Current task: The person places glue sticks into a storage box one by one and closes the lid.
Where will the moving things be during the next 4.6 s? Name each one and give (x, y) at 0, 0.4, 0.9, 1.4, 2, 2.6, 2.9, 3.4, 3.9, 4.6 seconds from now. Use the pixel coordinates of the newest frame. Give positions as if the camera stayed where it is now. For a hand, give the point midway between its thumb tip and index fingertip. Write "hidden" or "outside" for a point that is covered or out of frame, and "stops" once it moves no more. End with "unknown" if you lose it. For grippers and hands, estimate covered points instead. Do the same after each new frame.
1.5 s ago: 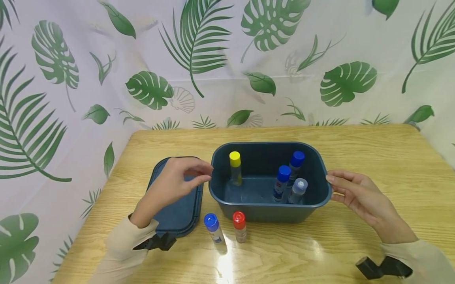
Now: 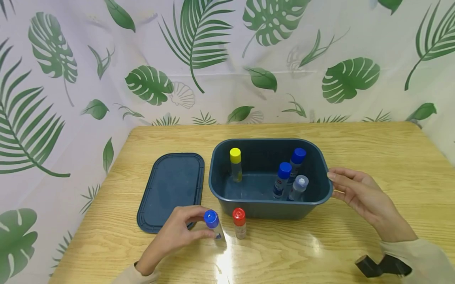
blue-capped glue stick: (214, 225) (214, 225) (214, 224) (210, 216) (211, 207) (215, 193) (216, 185) (215, 180) (217, 176) (219, 173)
left hand: (224, 219) (224, 220) (224, 219) (219, 212) (223, 203) (225, 189) (225, 181) (224, 176) (226, 173) (229, 170)

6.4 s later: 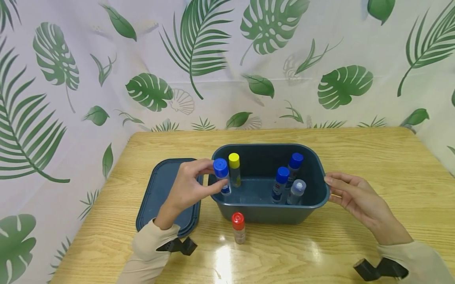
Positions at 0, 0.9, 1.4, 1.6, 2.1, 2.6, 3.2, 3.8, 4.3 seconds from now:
blue-capped glue stick: (223, 177) (227, 179) (230, 177) (231, 181) (234, 190) stops
left hand: (232, 174) (236, 174) (239, 169) (241, 172) (246, 182) (245, 182) (245, 182) (236, 181) (236, 208)

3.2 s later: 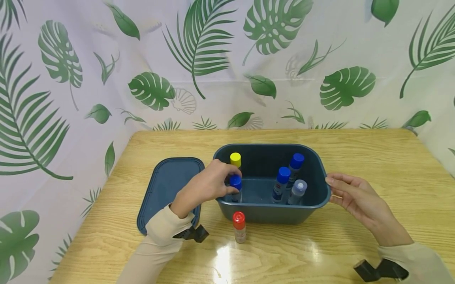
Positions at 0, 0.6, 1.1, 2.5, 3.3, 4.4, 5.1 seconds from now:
red-capped glue stick: (240, 227) (240, 227) (240, 227) (241, 227) (245, 223) (261, 213) (261, 207)
left hand: (246, 182) (238, 180) (238, 207) (251, 217) (253, 213) (269, 203) (268, 197)

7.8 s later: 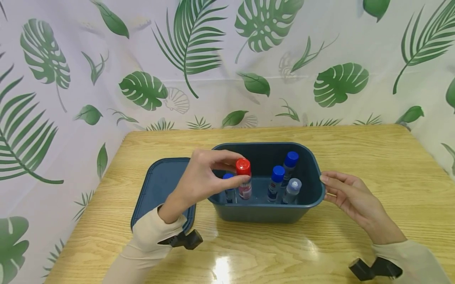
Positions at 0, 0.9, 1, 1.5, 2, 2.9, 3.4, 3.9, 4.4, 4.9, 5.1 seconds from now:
red-capped glue stick: (244, 178) (248, 191) (249, 191) (251, 195) stops
dark blue box lid: (166, 197) (166, 197) (166, 197) (166, 197) (166, 197) (166, 197) (166, 197) (167, 197) (167, 196) (169, 190) (170, 188)
left hand: (252, 170) (257, 184) (257, 186) (259, 190) (257, 187) (242, 179) (171, 188) (149, 209) (144, 218) unknown

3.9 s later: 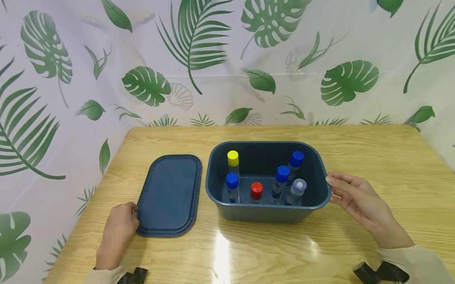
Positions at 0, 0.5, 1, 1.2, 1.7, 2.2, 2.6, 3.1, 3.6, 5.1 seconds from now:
dark blue box lid: (169, 195) (169, 194) (172, 188) (173, 186) (169, 181) (166, 170) (169, 162) (172, 146) (182, 126) (261, 154)
left hand: (151, 207) (146, 215) unknown

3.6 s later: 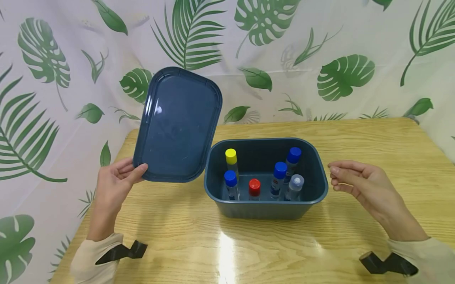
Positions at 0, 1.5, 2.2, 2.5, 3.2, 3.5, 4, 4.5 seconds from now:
dark blue box lid: (178, 125) (255, 151) (258, 161) (258, 162) (267, 160) (266, 163) (267, 166) (266, 169)
left hand: (159, 160) (200, 163) (209, 164) (198, 150) (215, 158) (219, 156) (218, 158) (218, 161)
right hand: (331, 167) (323, 154) unknown

